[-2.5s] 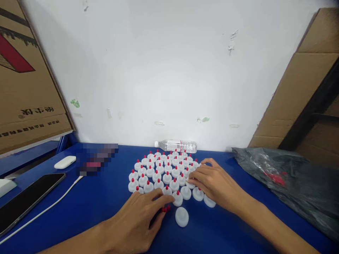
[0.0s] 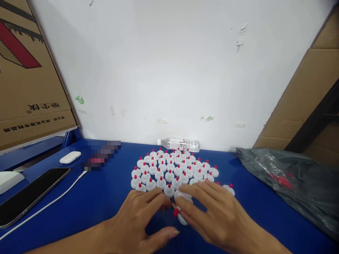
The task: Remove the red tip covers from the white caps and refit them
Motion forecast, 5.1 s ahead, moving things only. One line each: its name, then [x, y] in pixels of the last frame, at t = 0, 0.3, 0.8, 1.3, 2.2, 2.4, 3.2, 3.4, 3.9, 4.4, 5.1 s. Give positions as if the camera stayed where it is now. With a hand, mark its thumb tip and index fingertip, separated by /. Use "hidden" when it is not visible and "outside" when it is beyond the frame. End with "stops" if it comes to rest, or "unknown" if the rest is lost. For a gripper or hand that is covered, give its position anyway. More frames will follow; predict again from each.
white nozzle cap: [183, 214] [180, 214] [191, 197] [199, 183] [199, 200] [199, 201] hidden hidden hidden [199, 200] [199, 200]
white nozzle cap: [179, 195] [179, 195] [179, 195] [179, 195] [179, 195] [179, 195] [180, 195] [189, 199] [177, 212] [195, 180] [180, 198]
red tip cover: [176, 212] [171, 210] [168, 206] [164, 203] [167, 205] stops
red tip cover: [180, 191] [180, 191] [180, 191] [180, 191] [180, 191] [180, 191] [181, 189] [184, 188] hidden hidden [163, 206]
left hand: [173, 227]/[171, 212] [165, 213]/[171, 218] [168, 217]/[163, 233] [161, 207]/[168, 209] [158, 199]/[169, 201] [159, 202]/[172, 199] [162, 209]/[172, 202] [164, 206]/[175, 194] [168, 212]/[166, 220] [157, 215]/[152, 232] [158, 213]/[154, 219]
right hand: [186, 205]/[177, 202] [173, 225]/[174, 208] [176, 219]/[177, 212] [193, 185]/[195, 184] [195, 190]/[205, 199] [194, 192]/[197, 196] [183, 219]/[179, 202] [184, 208]/[182, 198] [179, 217]/[178, 224] [196, 183]/[191, 178] [182, 207]/[175, 202]

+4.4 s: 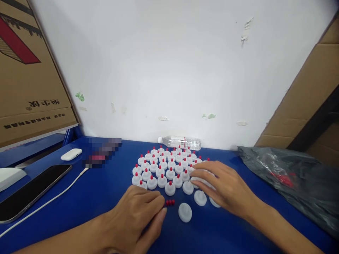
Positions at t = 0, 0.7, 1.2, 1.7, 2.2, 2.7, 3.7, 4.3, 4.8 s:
white nozzle cap: [197, 178] [180, 196] stops
white nozzle cap: [215, 202] [215, 202] [215, 202] [215, 202] [215, 202] [215, 198] [180, 210] [177, 223] [206, 168]
red tip cover: hidden hidden hidden hidden hidden [217, 192] [171, 214] [166, 214] [158, 205]
left hand: [158, 212]/[153, 229] [159, 210]/[154, 216] [161, 207]/[158, 210] [161, 206]/[161, 206] [156, 211]/[158, 210] [157, 205]/[159, 206] [171, 216]/[172, 213] [166, 218]/[165, 229] [157, 207]/[152, 218]
right hand: [197, 181]/[192, 175] [183, 204]/[176, 199] [185, 201]/[176, 196] [187, 198]/[179, 195] [197, 181]/[196, 184] [220, 199]/[218, 198] [178, 223]/[175, 208] [175, 227]/[168, 216] [208, 170]/[200, 163]

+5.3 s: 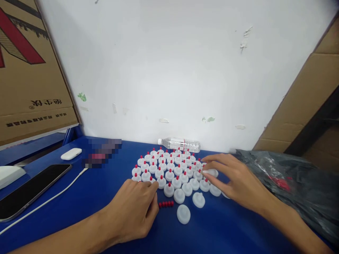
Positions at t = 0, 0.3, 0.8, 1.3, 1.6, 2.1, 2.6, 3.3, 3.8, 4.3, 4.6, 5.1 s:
white nozzle cap: [210, 174] [211, 188] [209, 198] stops
white nozzle cap: [215, 190] [215, 190] [215, 190] [216, 187] [209, 164] [179, 211] [183, 210] [217, 168] [217, 188] [215, 191] stops
red tip cover: hidden hidden hidden [218, 182] [214, 164] [171, 210] [166, 205] [160, 199] [159, 203] [158, 206] stops
left hand: [153, 197]/[151, 205] [154, 205]/[153, 210] [156, 207]/[155, 210] [157, 208]/[157, 209] [155, 207]/[158, 208] [170, 215]/[164, 221] [168, 213]/[163, 228] [163, 199]/[158, 207] [160, 196]/[175, 196] [153, 192]/[169, 191] [149, 193]/[167, 193] [143, 196]/[165, 196]
right hand: [207, 173]/[204, 171] [205, 183]/[211, 188] [209, 177]/[215, 186] [214, 186]/[216, 186] [213, 165]/[211, 165] [180, 212]/[171, 207] [173, 219]/[171, 211] [214, 167]/[215, 166] [213, 185]/[215, 187] [225, 184]/[223, 180] [233, 200]/[225, 191] [225, 191]/[225, 186]

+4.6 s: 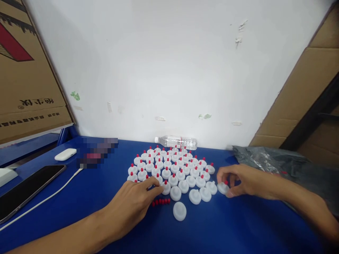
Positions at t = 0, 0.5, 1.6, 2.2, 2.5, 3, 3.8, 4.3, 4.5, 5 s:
white nozzle cap: [223, 188] [223, 185] [174, 211] [221, 167] [217, 182] stops
white nozzle cap: [210, 169] [210, 169] [210, 169] [210, 169] [210, 169] [210, 170] [201, 169] [171, 207] [170, 207] [171, 204]
red tip cover: [226, 183] [226, 178] hidden hidden hidden [158, 193] stops
red tip cover: [212, 164] [212, 164] [212, 164] [212, 164] [212, 164] [207, 166] [196, 169] [162, 209] hidden hidden
left hand: [145, 192]/[163, 191] [139, 195]/[162, 194] [160, 212]/[159, 224] [158, 198]/[170, 194] [152, 192]/[167, 194] [146, 189]/[159, 190] [159, 191]/[162, 180] [164, 211]/[160, 215] [161, 210]/[160, 220] [164, 200]/[157, 220]
right hand: [229, 196]/[221, 187] [221, 187]/[221, 183] [176, 219]/[176, 208] [218, 165]/[218, 166] [215, 176]/[217, 179] [210, 169]/[205, 169] [198, 174]/[195, 163] [179, 219]/[175, 225] [176, 215]/[172, 221] [177, 212]/[175, 217]

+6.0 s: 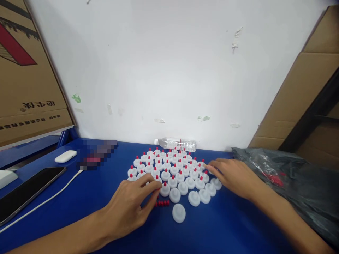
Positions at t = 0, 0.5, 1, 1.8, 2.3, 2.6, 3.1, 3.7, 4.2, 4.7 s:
white nozzle cap: [204, 177] [204, 177] [204, 176] [198, 172] [171, 202] [187, 185] [206, 163] [206, 176] stops
white nozzle cap: [202, 165] [202, 165] [202, 165] [202, 165] [202, 165] [202, 165] [202, 165] [202, 165] [201, 165] [205, 157]
red tip cover: [206, 171] [206, 171] [206, 170] [192, 173] [163, 203] [160, 202] [154, 200] hidden hidden hidden
red tip cover: [203, 160] [203, 160] [203, 160] [203, 160] [203, 160] [203, 160] [203, 160] [203, 160] [205, 156] [207, 151]
left hand: [155, 190]/[162, 191] [145, 186]/[160, 184] [147, 187]/[159, 191] [157, 191]/[165, 187] [161, 205]/[166, 208] [162, 206]/[162, 215] [155, 201]/[157, 209] [150, 190]/[170, 192] [155, 193]/[170, 192] [155, 195]/[169, 199]
right hand: [207, 166]/[210, 170] [205, 170]/[205, 172] [206, 171]/[206, 173] [198, 174]/[194, 171] [174, 207]/[165, 199] [171, 212]/[164, 205] [206, 164]/[204, 161] [203, 172]/[204, 175] [204, 166]/[199, 164] [208, 159]/[204, 155]

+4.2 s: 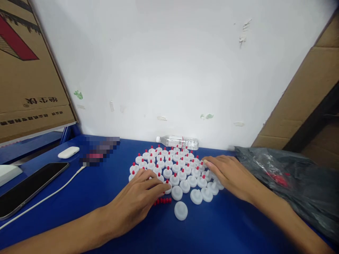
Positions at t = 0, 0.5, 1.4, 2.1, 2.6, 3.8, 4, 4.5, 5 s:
white nozzle cap: [204, 164] [208, 156] hidden [207, 161] hidden [209, 166] stops
white nozzle cap: [202, 181] [202, 181] [202, 181] [202, 181] [202, 181] [186, 200] [178, 211] [194, 190] [205, 174]
red tip cover: [208, 154] [211, 149] [165, 205] [160, 195] hidden hidden hidden hidden hidden
red tip cover: [203, 176] [203, 176] [203, 176] [203, 176] hidden [178, 199] [171, 207] [165, 202] [159, 198]
left hand: [158, 191]/[173, 190] [157, 193]/[172, 196] [170, 206]/[166, 209] [161, 195]/[166, 201] [152, 188]/[170, 190] [170, 210]/[172, 200] [166, 209]/[170, 212] [163, 206]/[160, 222] [161, 197]/[164, 203]
right hand: [207, 164]/[202, 162] [211, 158]/[207, 153] [174, 211]/[171, 217] [206, 161]/[210, 173] [201, 175]/[202, 172] [185, 196]/[179, 191] [171, 219]/[175, 209] [176, 206]/[173, 202] [203, 166]/[203, 165]

